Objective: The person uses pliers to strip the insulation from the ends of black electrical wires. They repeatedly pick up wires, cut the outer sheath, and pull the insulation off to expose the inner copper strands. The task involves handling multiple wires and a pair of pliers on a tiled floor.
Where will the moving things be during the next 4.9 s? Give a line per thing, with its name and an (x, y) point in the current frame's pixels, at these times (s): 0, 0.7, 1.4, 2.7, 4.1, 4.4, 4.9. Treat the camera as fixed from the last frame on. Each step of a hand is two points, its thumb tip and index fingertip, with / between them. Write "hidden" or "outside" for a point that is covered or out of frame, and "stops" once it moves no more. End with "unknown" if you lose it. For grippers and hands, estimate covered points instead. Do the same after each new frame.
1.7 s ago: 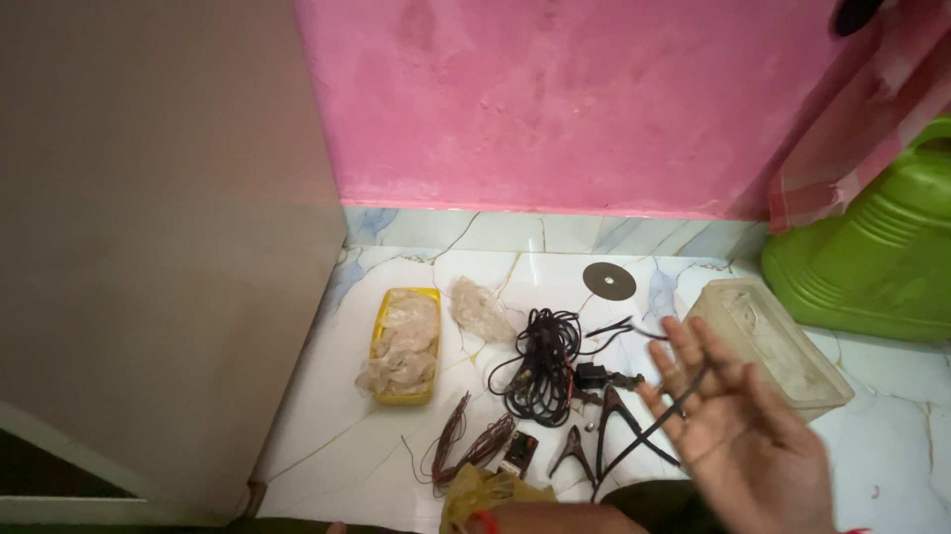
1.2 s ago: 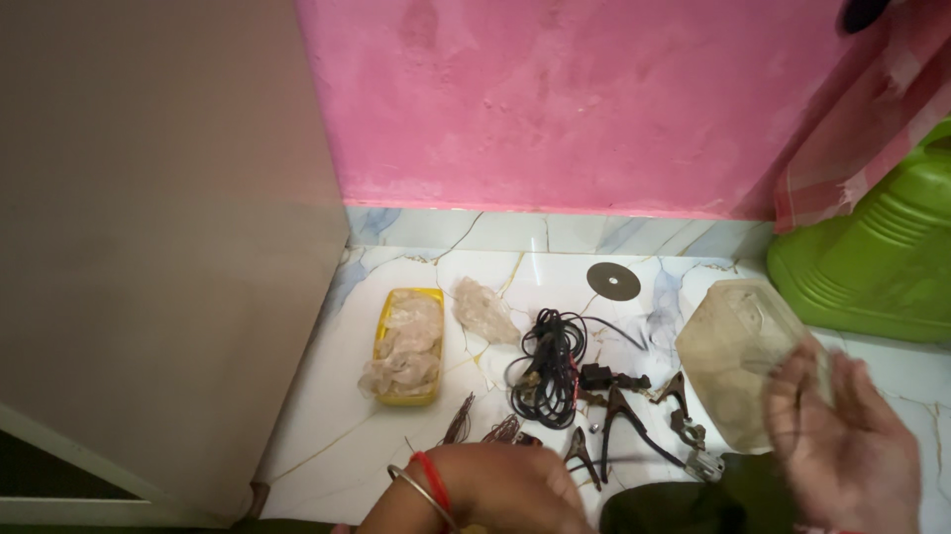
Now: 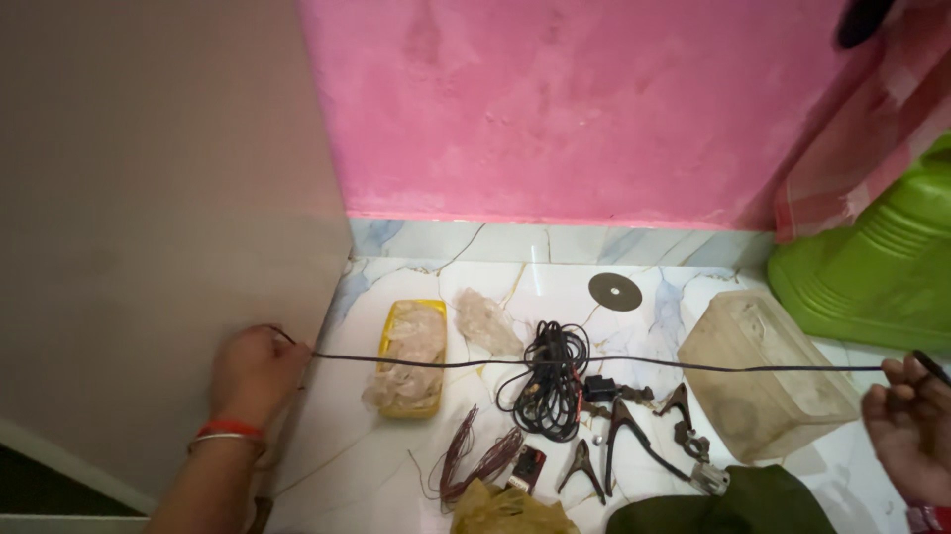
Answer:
black electrical wire: (609, 359) (619, 325) (616, 355) (610, 371) (644, 426) (632, 388) (639, 350)
left hand: (306, 347)/(292, 356) (495, 418)/(485, 383) (539, 421)/(540, 408) (294, 285)/(322, 289) (589, 441)/(598, 400) (552, 424)/(550, 365) (397, 353)/(422, 318)
right hand: (925, 368)/(920, 371) (651, 423)/(666, 397) (642, 434)/(623, 390) (792, 373)/(789, 351) (730, 405)/(716, 408) (690, 400)/(695, 387) (855, 368)/(863, 370)

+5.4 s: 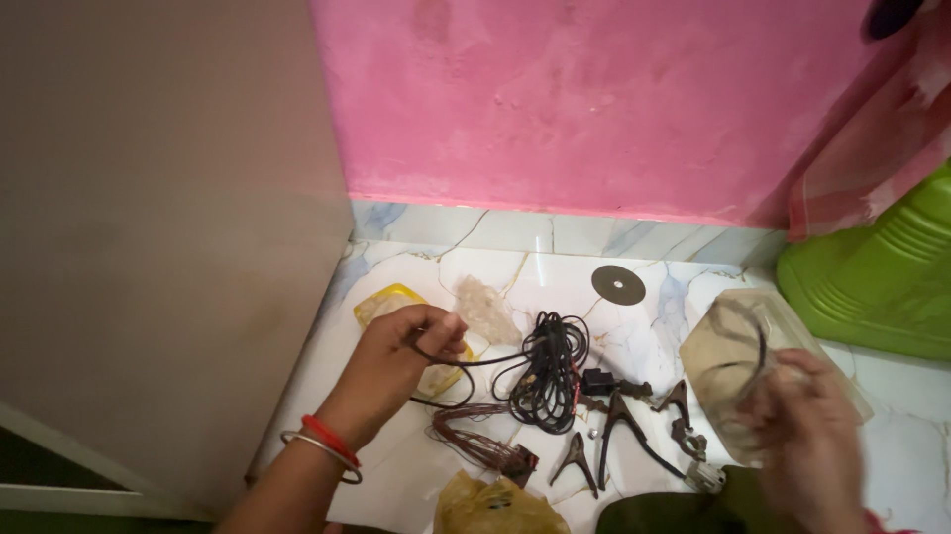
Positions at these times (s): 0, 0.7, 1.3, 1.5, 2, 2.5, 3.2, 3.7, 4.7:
black electrical wire: (609, 368) (639, 365) (632, 378) (623, 379) (585, 405) (589, 418) (581, 420) (589, 432) (609, 442)
left hand: (451, 320)/(461, 333) (487, 346)/(487, 331) (492, 373)/(493, 356) (501, 368)/(502, 368) (536, 375)/(540, 395) (554, 390)/(574, 395) (581, 432)/(588, 415) (589, 436)/(576, 443) (590, 471)/(621, 447)
right hand: (781, 375)/(778, 354) (733, 390)/(738, 353) (695, 404)/(693, 351) (677, 407)/(674, 363) (581, 463)/(579, 422) (604, 436)/(603, 409) (607, 441)/(591, 410) (600, 444)/(601, 422) (633, 426)/(629, 405)

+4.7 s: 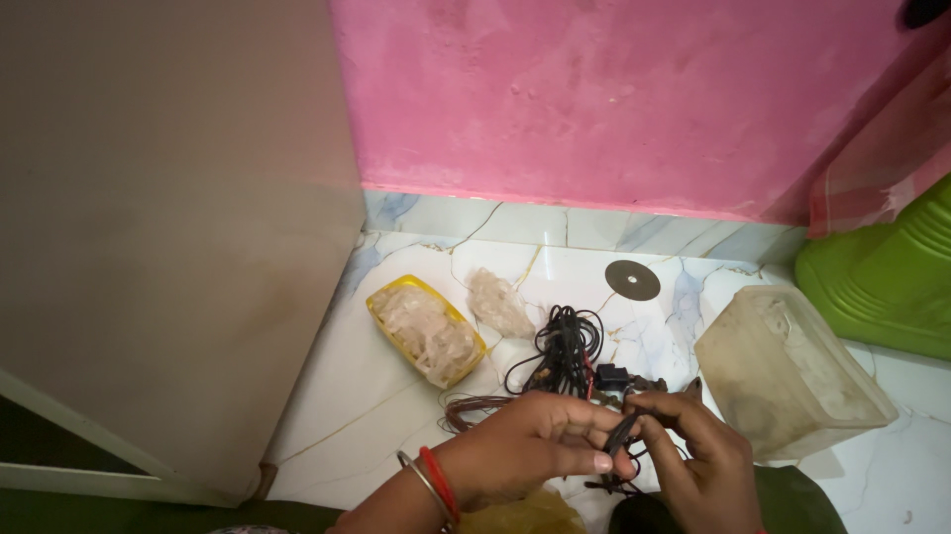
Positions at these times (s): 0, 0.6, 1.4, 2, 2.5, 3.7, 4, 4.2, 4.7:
black electrical wire: (620, 436) (621, 428) (591, 383) (592, 383) (582, 380) (607, 444) (613, 445) (613, 447) (609, 427)
left hand: (601, 465)/(633, 441) (607, 459)/(628, 439) (595, 403)/(604, 381) (595, 408)/(602, 366) (575, 398)/(576, 364) (577, 458)/(588, 443) (576, 463)/(596, 459) (589, 461)/(600, 465) (588, 432)/(599, 427)
right hand: (644, 420)/(640, 399) (661, 414)/(625, 408) (593, 434)/(578, 419) (585, 463)/(583, 412) (591, 472)/(573, 417) (623, 467)/(626, 431) (625, 467)/(618, 409) (625, 469)/(616, 424) (627, 442)/(628, 428)

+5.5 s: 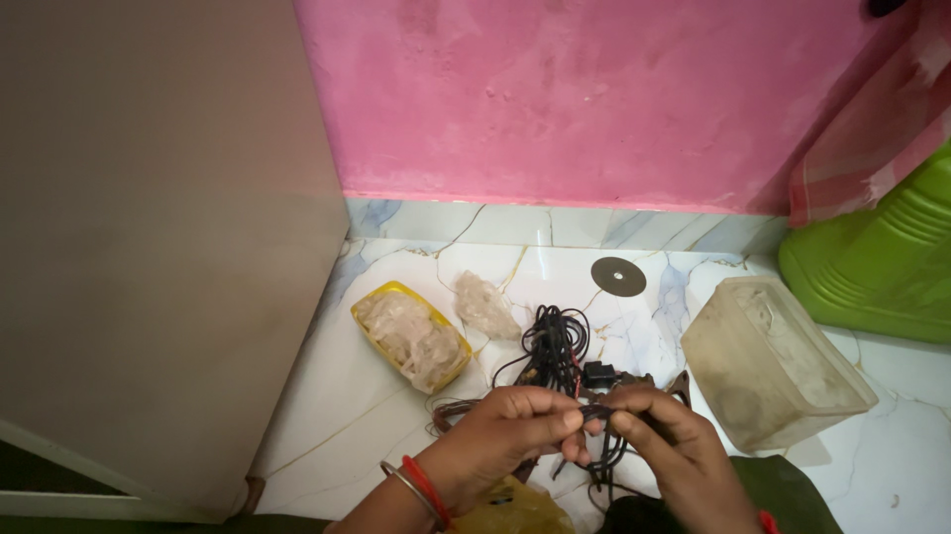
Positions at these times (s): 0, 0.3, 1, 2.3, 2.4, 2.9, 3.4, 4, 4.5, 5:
black electrical wire: (597, 417) (594, 410) (600, 408) (599, 423) (605, 426) (588, 416) (571, 404) (571, 402) (571, 392) (579, 393)
left hand: (573, 414)/(591, 430) (568, 408)/(586, 425) (560, 388)/(578, 414) (581, 404)/(590, 442) (588, 417)/(599, 445) (568, 408)/(570, 440) (562, 402)/(565, 432) (553, 385)/(562, 410) (547, 381)/(579, 402) (556, 393)/(581, 408)
right hand: (622, 421)/(608, 414) (617, 418)/(591, 397) (629, 457)/(596, 439) (627, 441)/(596, 412) (625, 439)/(594, 412) (597, 441)/(580, 404) (566, 470)/(582, 382) (574, 451)/(589, 383) (588, 452)/(591, 379) (590, 460)/(589, 385)

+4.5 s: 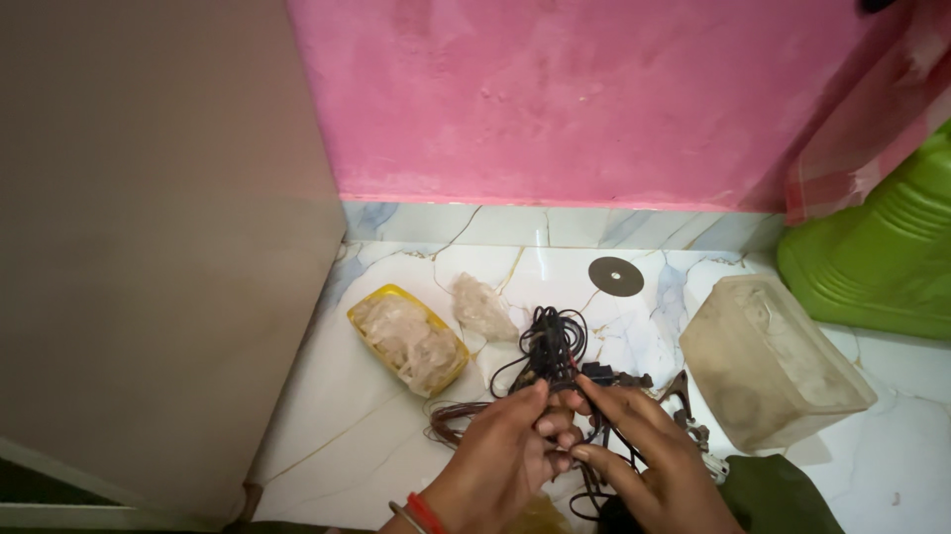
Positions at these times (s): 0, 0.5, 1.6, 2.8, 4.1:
black electrical wire: (565, 393) (572, 394) (519, 379) (572, 430) (583, 406)
left hand: (541, 383)/(573, 404) (550, 395)/(575, 410) (488, 343)/(504, 354) (563, 449)/(560, 441) (572, 421)/(599, 419)
right hand: (582, 453)/(585, 380) (585, 461)/(583, 385) (588, 488)/(556, 455) (617, 451)/(607, 431) (613, 414)/(593, 401)

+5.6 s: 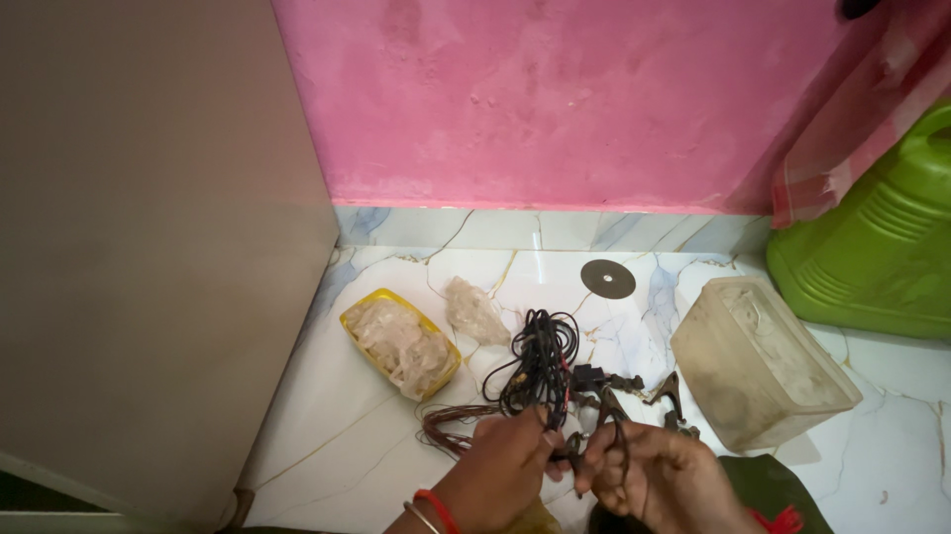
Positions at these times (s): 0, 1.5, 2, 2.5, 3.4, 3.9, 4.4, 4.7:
black electrical wire: (560, 433) (559, 390) (520, 391) (509, 384) (527, 384) (560, 428) (572, 452) (568, 461)
left hand: (552, 440)/(554, 442) (530, 386)/(547, 405) (489, 366)/(511, 372) (480, 360)/(512, 354) (534, 401)/(543, 366) (555, 454)/(543, 447) (563, 480)/(548, 475) (580, 501)/(547, 478)
right hand: (631, 441)/(596, 450) (570, 455)/(566, 419) (569, 468)/(567, 481) (575, 462)/(568, 453) (535, 515)/outside (574, 507)/(600, 522) (611, 453)/(614, 452) (611, 448)/(627, 444)

